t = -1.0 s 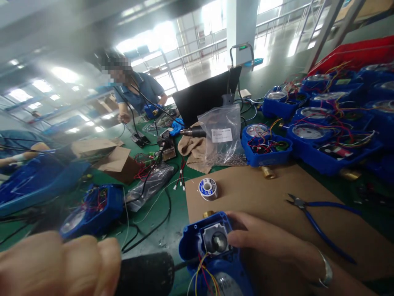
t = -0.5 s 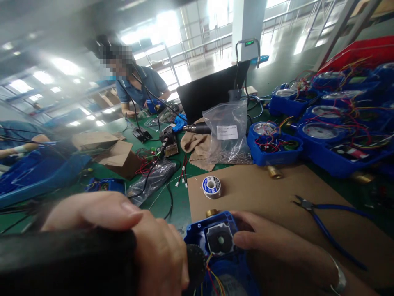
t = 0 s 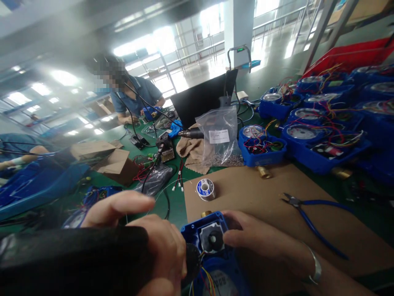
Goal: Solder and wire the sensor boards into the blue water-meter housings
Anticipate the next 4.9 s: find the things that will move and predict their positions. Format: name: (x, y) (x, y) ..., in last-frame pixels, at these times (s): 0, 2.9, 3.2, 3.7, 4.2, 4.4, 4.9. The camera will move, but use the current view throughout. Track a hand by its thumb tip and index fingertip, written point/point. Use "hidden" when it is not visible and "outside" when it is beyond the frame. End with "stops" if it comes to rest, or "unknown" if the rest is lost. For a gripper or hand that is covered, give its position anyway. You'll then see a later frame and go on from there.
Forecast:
black electric screwdriver: (105, 261) outside stops
blue water meter with loose wires: (214, 261) outside outside (224, 288) outside outside outside

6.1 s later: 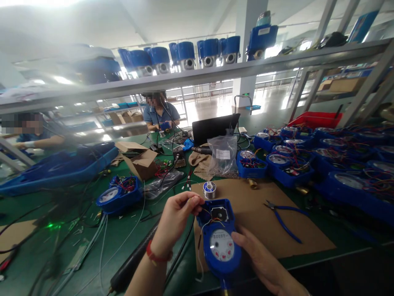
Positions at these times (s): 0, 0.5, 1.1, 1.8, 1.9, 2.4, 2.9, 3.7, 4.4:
left hand: (201, 195)/(204, 201) (168, 237)/(169, 231) (162, 204)/(174, 202) (198, 181)/(203, 177) (199, 180)/(202, 178) (198, 182)/(200, 185) (201, 185)/(203, 189) (188, 190)/(192, 193) (191, 186)/(191, 179)
right hand: (233, 231)/(221, 223) (237, 209)/(234, 192) (189, 224)/(193, 224) (193, 184)/(199, 191) (193, 186)/(200, 192) (192, 190)/(197, 187) (191, 180)/(196, 183) (192, 177)/(198, 181) (201, 174)/(204, 175)

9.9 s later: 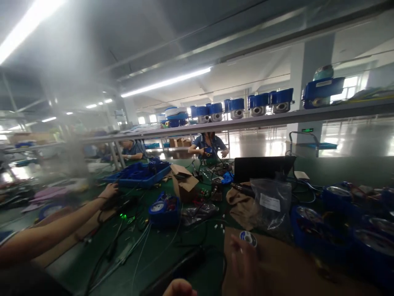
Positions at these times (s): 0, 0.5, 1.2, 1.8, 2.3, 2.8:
blue water meter with loose wires: (165, 211) (165, 211) (167, 213) (161, 215) (152, 222) (142, 230)
clear plastic bag of dark parts: (199, 213) (199, 213) (199, 213) (199, 213) (199, 213) (171, 204)
right hand: (236, 253)/(233, 240) (235, 259)/(233, 243) (234, 248)/(230, 235) (233, 250)/(228, 238) (220, 248)/(212, 238) (173, 202)/(175, 201)

